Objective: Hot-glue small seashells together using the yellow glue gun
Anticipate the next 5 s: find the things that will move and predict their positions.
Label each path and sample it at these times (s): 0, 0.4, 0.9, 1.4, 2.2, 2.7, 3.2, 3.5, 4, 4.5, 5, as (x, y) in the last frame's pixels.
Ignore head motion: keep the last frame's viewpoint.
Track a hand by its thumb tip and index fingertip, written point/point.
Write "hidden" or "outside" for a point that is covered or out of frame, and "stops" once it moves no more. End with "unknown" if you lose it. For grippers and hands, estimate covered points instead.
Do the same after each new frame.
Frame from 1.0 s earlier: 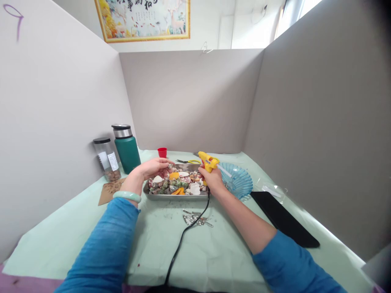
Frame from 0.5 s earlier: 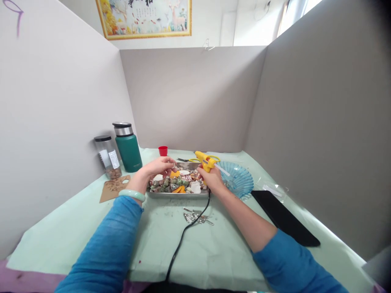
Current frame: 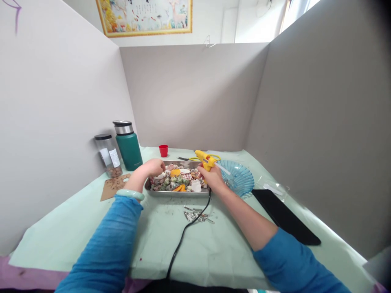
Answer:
white scallop shell: (196, 186) (196, 186) (196, 186) (196, 186) (196, 186) (196, 186) (195, 183) (194, 177) (191, 174) stops
left hand: (160, 174)/(165, 173) (166, 178)/(163, 179) (176, 168)/(175, 170) (192, 167)/(188, 171) (186, 181)/(187, 181) (188, 178)/(189, 178) (191, 177)/(191, 178) (191, 173)/(191, 174) (192, 169)/(189, 170) (191, 168)/(189, 170) (186, 172)/(187, 173)

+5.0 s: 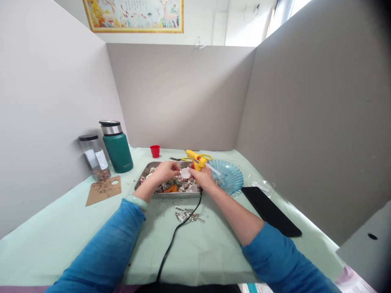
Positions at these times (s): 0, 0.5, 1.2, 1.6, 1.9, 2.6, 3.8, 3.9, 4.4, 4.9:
yellow hot glue gun: (197, 160) (197, 160) (188, 165) (193, 162) (197, 160) hidden (201, 159) (200, 159) (197, 160) (196, 160)
white scallop shell: (185, 173) (185, 173) (187, 187) (187, 187) (187, 187) (187, 187) (185, 169) (186, 170) (186, 173) (186, 173)
left hand: (177, 173)/(179, 174) (175, 169)/(178, 168) (177, 176)/(178, 177) (182, 172)/(182, 174) (181, 173)/(183, 174) (184, 181)/(185, 183) (186, 170)/(182, 168) (188, 170)/(182, 168) (185, 171)/(184, 167) (181, 167)/(176, 165)

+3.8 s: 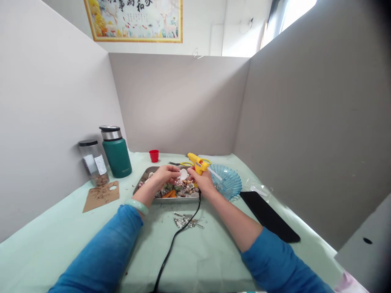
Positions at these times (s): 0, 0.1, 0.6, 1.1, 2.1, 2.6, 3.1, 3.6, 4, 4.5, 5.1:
white scallop shell: (183, 174) (184, 175) (185, 178) (185, 178) (186, 186) stops

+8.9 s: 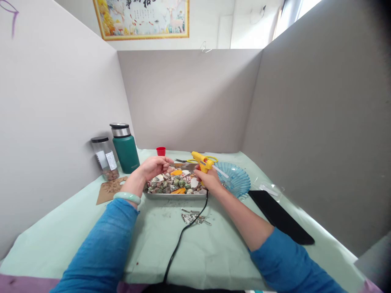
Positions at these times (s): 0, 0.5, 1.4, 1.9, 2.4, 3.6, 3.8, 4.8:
orange shell: (177, 173) (177, 173) (189, 174) (190, 175) (191, 175) stops
left hand: (168, 165)/(172, 163) (165, 167)/(167, 166) (177, 174)/(178, 171) (172, 174)/(173, 174) (179, 176)/(182, 176) (189, 177)/(187, 171) (192, 177)/(188, 173) (194, 172)/(191, 171)

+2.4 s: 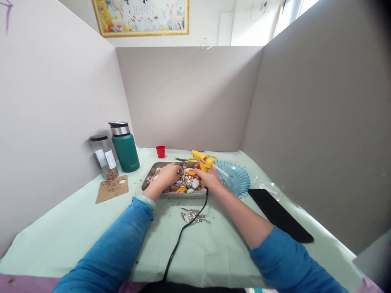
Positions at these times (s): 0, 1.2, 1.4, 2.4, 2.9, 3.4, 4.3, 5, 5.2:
left hand: (179, 175)/(181, 174) (189, 176)/(187, 170) (192, 175)/(188, 171) (194, 170)/(190, 170) (192, 170)/(190, 170) (192, 174)/(190, 169) stops

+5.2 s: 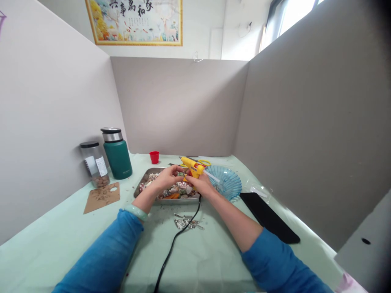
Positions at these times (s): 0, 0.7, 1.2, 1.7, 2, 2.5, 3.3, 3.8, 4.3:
metal hair clip: hidden hidden hidden hidden (182, 173) (183, 174) (183, 171) (174, 163) (173, 163)
left hand: (184, 178)/(184, 173) (183, 175)/(184, 169) (186, 175)/(185, 174) (181, 173)/(178, 172) (184, 175)/(181, 174) (186, 178)/(183, 174) (186, 173)/(182, 173) (174, 163)/(170, 163) (172, 163)/(171, 164)

